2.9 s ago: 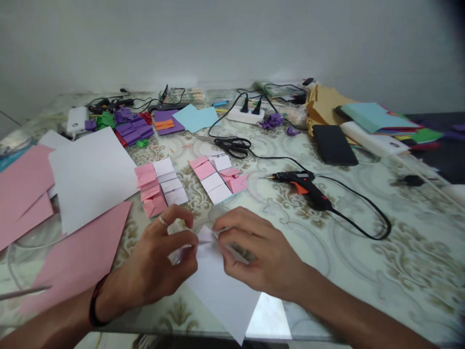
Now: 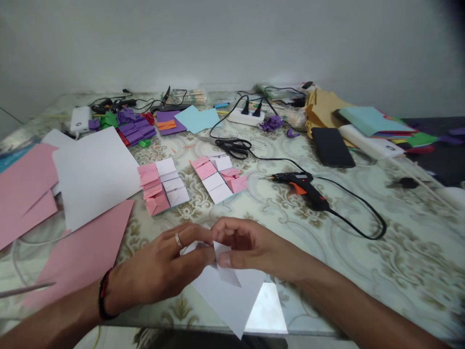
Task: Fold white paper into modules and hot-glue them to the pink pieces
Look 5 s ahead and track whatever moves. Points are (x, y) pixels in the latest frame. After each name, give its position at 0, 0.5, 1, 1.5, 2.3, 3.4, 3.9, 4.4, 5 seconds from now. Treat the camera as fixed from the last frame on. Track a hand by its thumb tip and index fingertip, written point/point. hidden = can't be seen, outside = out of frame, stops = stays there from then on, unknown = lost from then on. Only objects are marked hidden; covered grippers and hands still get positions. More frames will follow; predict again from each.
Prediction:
small folded white paper: (219, 258) (210, 254) (203, 247) (201, 231) (203, 224) (203, 228) (207, 235) (208, 232) (202, 229)
left hand: (199, 254)/(215, 258) (208, 264)/(213, 244) (205, 263)/(212, 232) (206, 239)/(200, 220) (203, 240)/(194, 206) (203, 236)/(201, 241) (206, 244)/(196, 253) (207, 249)/(203, 255) (204, 233)/(209, 236)
right hand: (218, 263)/(218, 247) (218, 257)/(224, 249) (223, 243)/(225, 240) (221, 236)/(224, 241) (219, 235)/(220, 231) (217, 240)/(220, 236) (211, 244)/(210, 230) (211, 244)/(220, 251) (213, 244)/(216, 245)

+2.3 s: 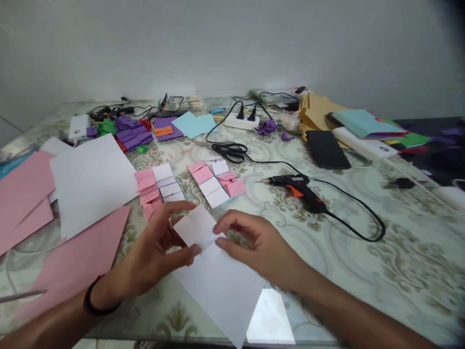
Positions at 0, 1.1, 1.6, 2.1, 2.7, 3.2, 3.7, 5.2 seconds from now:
small folded white paper: (198, 230) (198, 233) (203, 241) (204, 238) (197, 235) (195, 241) (206, 239) (205, 241)
left hand: (199, 246)/(189, 211) (198, 242)/(197, 247) (201, 250)/(192, 260) (203, 255)/(199, 262) (199, 239)/(205, 242) (200, 240)/(188, 270) (204, 251)/(208, 233) (195, 248)/(193, 215)
right hand: (215, 240)/(215, 237) (212, 246)/(215, 242) (207, 250)/(206, 235) (207, 250)/(216, 257) (208, 250)/(211, 251) (204, 261)/(201, 250) (210, 236)/(208, 227) (205, 249)/(209, 242)

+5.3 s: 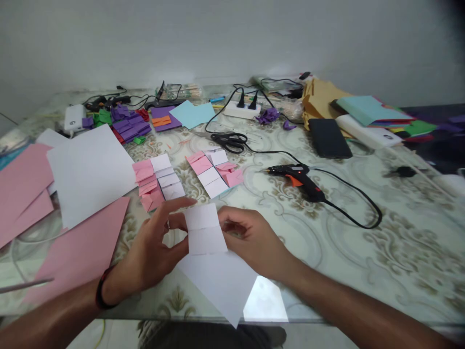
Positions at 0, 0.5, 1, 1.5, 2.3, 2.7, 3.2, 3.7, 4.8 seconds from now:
small folded white paper: (205, 230) (205, 238) (199, 228) (201, 222) (203, 220) (207, 211) (211, 225) (220, 245) (210, 231)
left hand: (192, 236)/(190, 206) (189, 241)/(190, 225) (199, 234)/(195, 214) (203, 230)/(192, 206) (200, 233)/(199, 219) (200, 225)/(198, 223) (197, 227)/(193, 231) (195, 240)/(201, 229) (195, 226)/(205, 214)
right hand: (203, 235)/(210, 238) (210, 244)/(220, 250) (201, 241)/(212, 253) (202, 235)/(219, 246) (209, 224)/(203, 217) (211, 225)/(221, 233) (214, 227)/(215, 220) (219, 230)/(214, 237) (226, 229)/(222, 242)

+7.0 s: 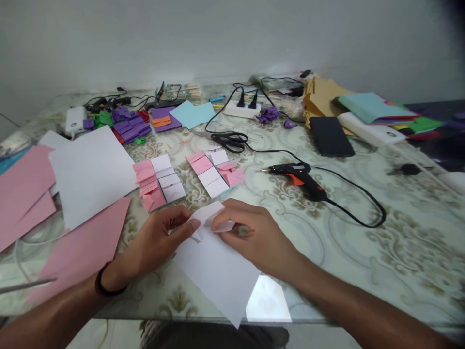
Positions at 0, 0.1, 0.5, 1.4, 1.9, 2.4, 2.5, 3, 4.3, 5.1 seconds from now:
small folded white paper: (208, 220) (207, 221) (196, 216) outside outside outside outside (165, 1) (164, 41) outside
left hand: (200, 221)/(193, 233) (201, 222)/(194, 233) (189, 211)/(184, 207) outside/(172, 21) (150, 25)/outside outside/(139, 42) outside/(137, 52) unknown
right hand: (220, 228)/(212, 234) (218, 230)/(211, 237) (205, 232)/(217, 201) outside unknown

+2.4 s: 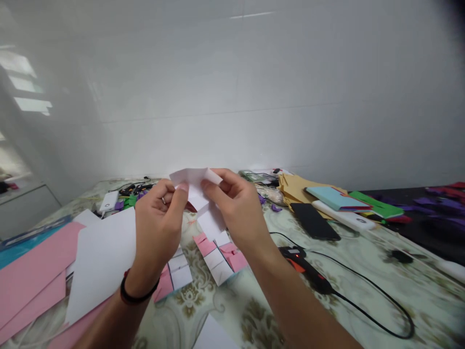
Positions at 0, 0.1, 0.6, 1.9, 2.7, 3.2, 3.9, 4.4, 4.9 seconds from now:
small folded white paper: (198, 191) (197, 189) (198, 194) (195, 197) (208, 193) (208, 198) (196, 196) (202, 202) (184, 209)
left hand: (186, 187)/(187, 204) (185, 186)/(186, 207) (187, 179)/(192, 185) (188, 186)/(189, 184) (195, 200)/(195, 177) (197, 188)/(193, 197) (181, 203)/(188, 187) (182, 208)/(193, 192) (174, 207)/(184, 188)
right hand: (199, 184)/(198, 180) (199, 183)/(199, 184) (192, 185)/(202, 185) (192, 181)/(203, 181) (221, 194)/(207, 179) (212, 189)/(201, 182) (194, 194)/(203, 176) (201, 195)/(207, 176) (189, 207)/(197, 195)

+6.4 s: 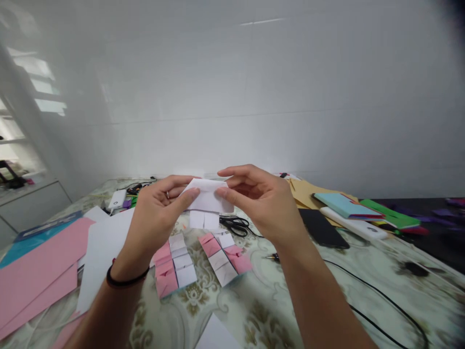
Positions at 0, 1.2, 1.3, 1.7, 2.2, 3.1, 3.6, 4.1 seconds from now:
small folded white paper: (207, 199) (221, 331) (219, 330) (221, 329) outside (222, 316) (225, 344) (233, 344)
left hand: (201, 189)/(200, 183) (213, 305)/(215, 319) (210, 302)/(211, 314) (221, 321)/(215, 330) (220, 326)/(218, 348) (214, 304)/(206, 323) (217, 315)/(207, 342) (218, 324)/outside
right hand: (216, 190)/(216, 177) (225, 312)/(229, 321) (228, 310)/(232, 321) (222, 307)/(228, 319) (220, 327)/(226, 342) (234, 305)/(238, 314) (224, 319)/(228, 332) (229, 310)/(232, 322)

